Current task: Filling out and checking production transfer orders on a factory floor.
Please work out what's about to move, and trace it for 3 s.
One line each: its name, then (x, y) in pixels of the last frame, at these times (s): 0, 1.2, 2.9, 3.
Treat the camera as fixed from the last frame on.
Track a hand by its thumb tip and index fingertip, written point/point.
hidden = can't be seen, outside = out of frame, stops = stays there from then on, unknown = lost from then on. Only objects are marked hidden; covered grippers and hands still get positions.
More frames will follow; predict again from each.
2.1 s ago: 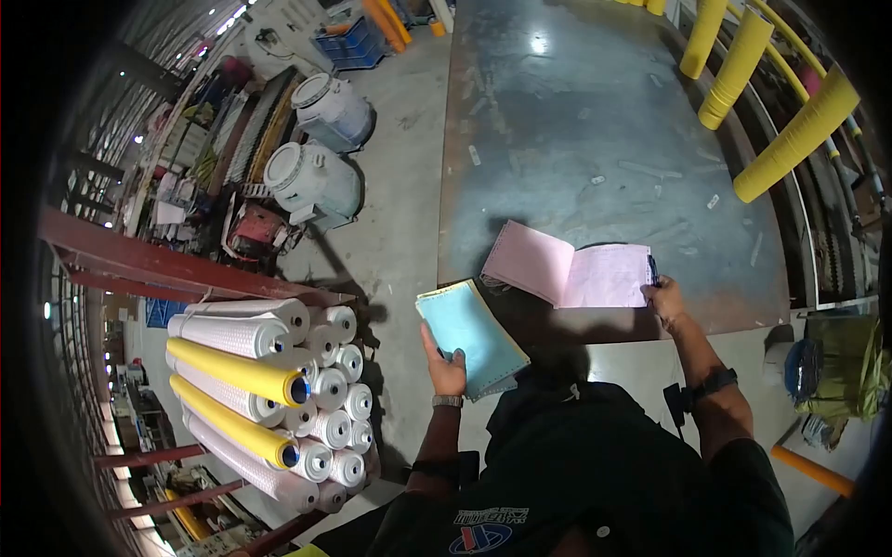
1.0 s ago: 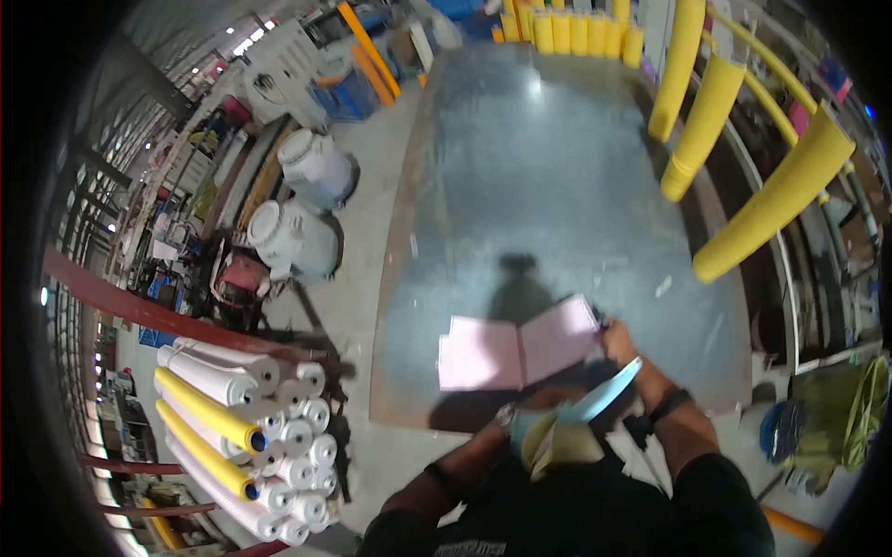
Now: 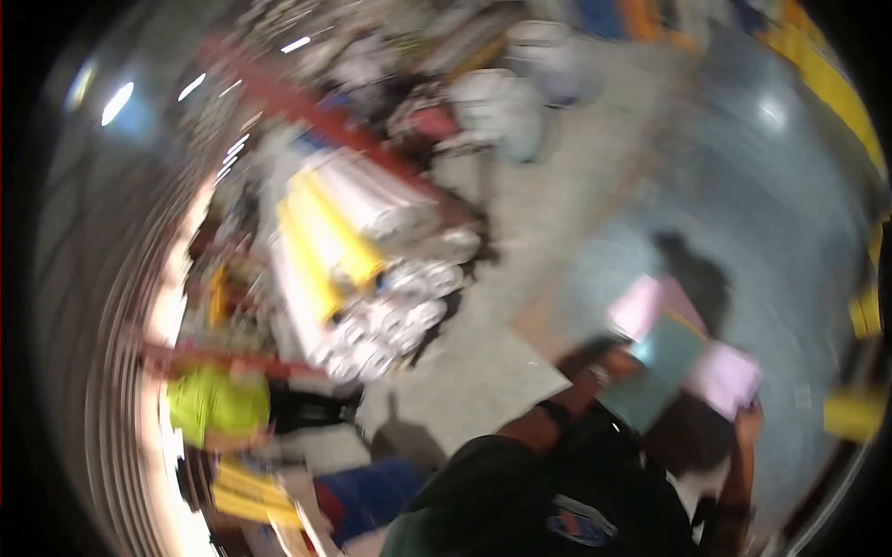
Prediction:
stack of blue and yellow forms: (655, 370) (664, 343) (398, 451) (390, 456)
pink transfer order forms: (693, 351) (667, 315) (433, 419) (422, 427)
black pen: (755, 404) hidden (537, 347) (509, 357)
left hand: (631, 354)/(634, 364) (648, 349)/(647, 336) (398, 471)/(398, 455) (392, 476)/(392, 461)
right hand: (741, 400)/(743, 390) (740, 348)/(749, 340) (529, 386)/(530, 331) (504, 392)/(504, 342)

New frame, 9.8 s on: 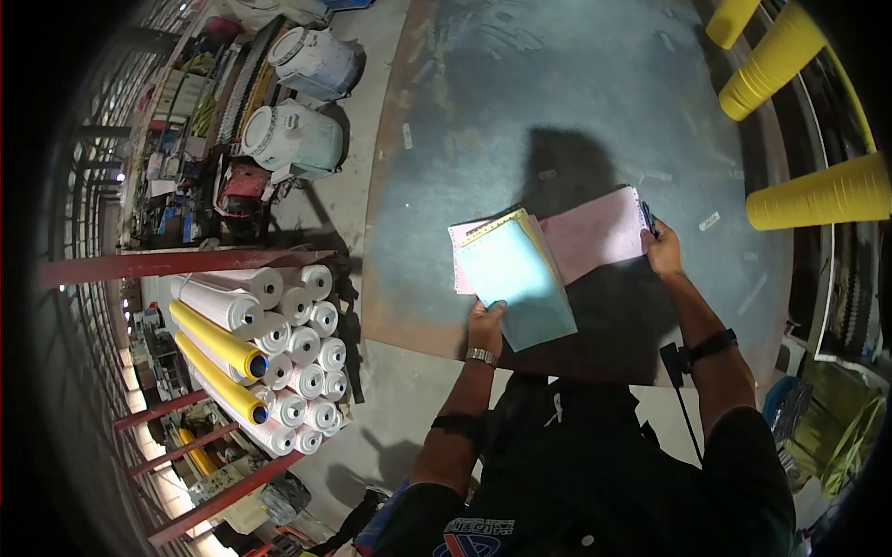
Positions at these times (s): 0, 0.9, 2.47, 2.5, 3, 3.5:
stack of blue and yellow forms: (516, 280) (512, 229) (466, 185) (471, 191) (553, 217) (559, 220)
pink transfer order forms: (564, 242) (567, 213) (783, 488) (789, 503) (800, 502) (798, 462)
black pen: (649, 220) (653, 223) (779, 526) (779, 532) (778, 529) (787, 503)
left hand: (503, 302)/(501, 290) (493, 238)/(497, 228) (395, 210)/(411, 137) (390, 215)/(406, 136) (456, 237)/(470, 133) (487, 248)/(495, 170)
right hand: (645, 231)/(645, 230) (651, 236)/(656, 241) (767, 519)/(768, 496) (765, 526)/(768, 501) (768, 523)/(773, 498) (777, 495)/(774, 478)

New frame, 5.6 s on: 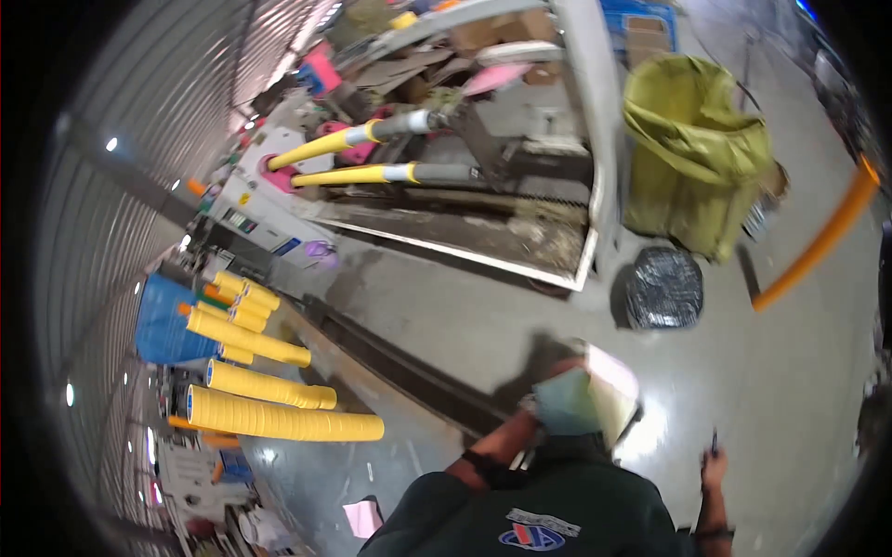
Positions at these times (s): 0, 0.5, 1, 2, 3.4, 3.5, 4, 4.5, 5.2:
stack of blue and yellow forms: (583, 397) (655, 273) (677, 220) (736, 311) (778, 524) (761, 544) outside outside outside
black pen: (715, 443) (718, 403) (699, 373) (617, 429) (599, 530) (586, 525) (583, 521) (540, 555) outside
left hand: (604, 391)/(607, 384) (671, 264)/(674, 259) (686, 218)/(691, 219) (745, 286)/(749, 291) (791, 511)/(790, 513) (776, 532)/(774, 534) outside outside outside
right hand: (703, 447)/(702, 456) (714, 414)/(709, 422) (693, 365)/(687, 371) (612, 417)/(610, 416) (606, 520)/(604, 515) (594, 514)/(592, 511) (594, 521)/(592, 510) (555, 554)/(556, 549) outside

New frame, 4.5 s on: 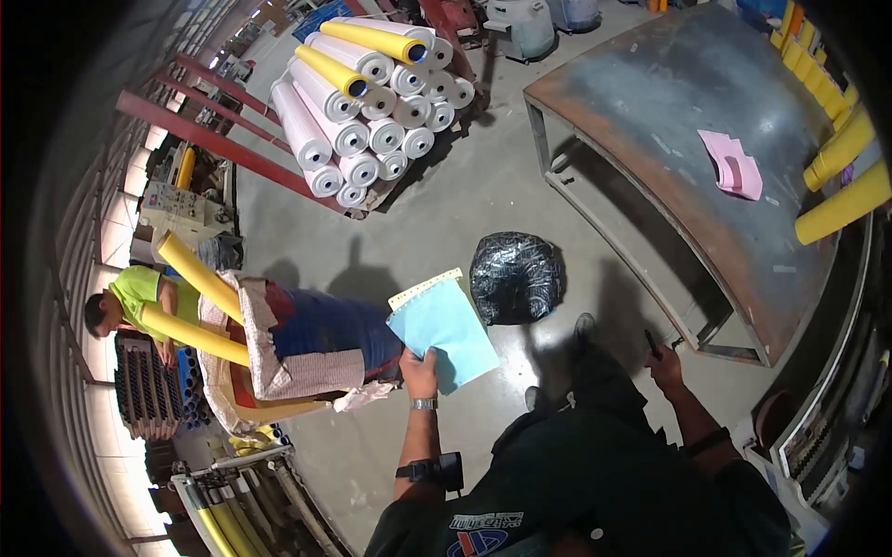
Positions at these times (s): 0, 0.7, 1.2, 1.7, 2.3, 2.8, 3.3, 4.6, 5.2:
stack of blue and yellow forms: (443, 331) (491, 202) (582, 136) (639, 123) (672, 130) (676, 134) (673, 146) (672, 167) (670, 166)
black pen: (652, 344) (661, 265) (657, 182) (680, 131) (700, 135) (704, 152) (698, 163) (730, 149) (703, 173)
left hand: (431, 353)/(428, 342) (472, 210)/(472, 201) (563, 132)/(568, 128) (626, 114)/(634, 110) (659, 126)/(663, 121) (662, 116)/(669, 110) (669, 109)/(676, 107) (644, 172)/(663, 166) (647, 171)/(665, 166)
right hand: (647, 360)/(649, 363) (655, 274)/(655, 276) (644, 185)/(647, 188) (673, 130)/(674, 132) (682, 133)/(713, 126) (687, 149)/(696, 144) (684, 163)/(698, 156) (724, 149)/(714, 156) (698, 166)/(698, 163)

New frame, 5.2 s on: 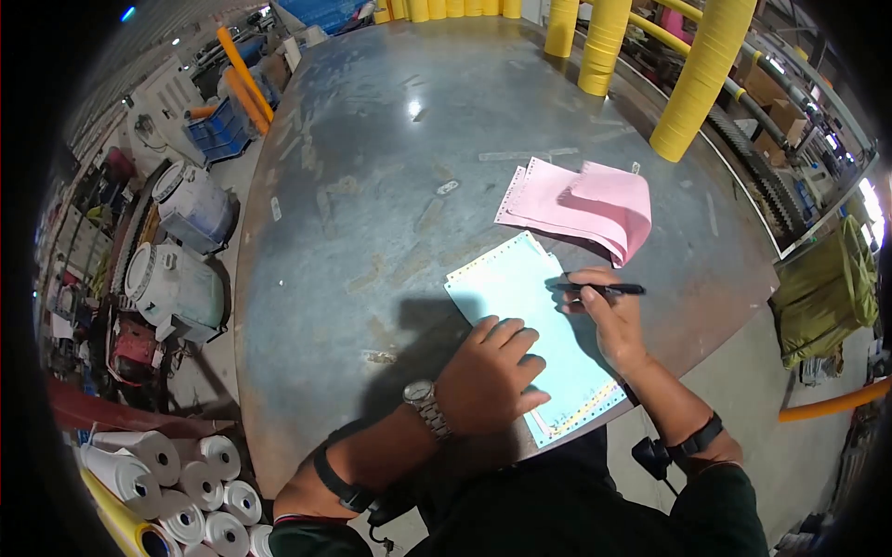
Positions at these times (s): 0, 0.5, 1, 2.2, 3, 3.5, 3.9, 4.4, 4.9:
pink transfer order forms: (578, 205) (588, 198) (592, 208) (594, 221) stops
black pen: (599, 288) (644, 252) (673, 253) (674, 251) (659, 217) (661, 220) (666, 224) (683, 227) (684, 228)
left hand: (534, 399)/(546, 359) (592, 328)/(615, 271) (597, 344)/(608, 276) (598, 339)/(615, 273) (600, 339)/(606, 281) (599, 337)/(603, 282) (601, 336)/(599, 283) (609, 332)/(595, 280) (600, 334)/(601, 276)
right hand: (581, 288)/(569, 279) (633, 245)/(628, 230) (671, 243)/(666, 230) (664, 245)/(657, 222) (660, 230)/(650, 211) (656, 245)/(655, 210) (663, 245)/(661, 215) (679, 232)/(676, 222) (679, 229)/(675, 219)

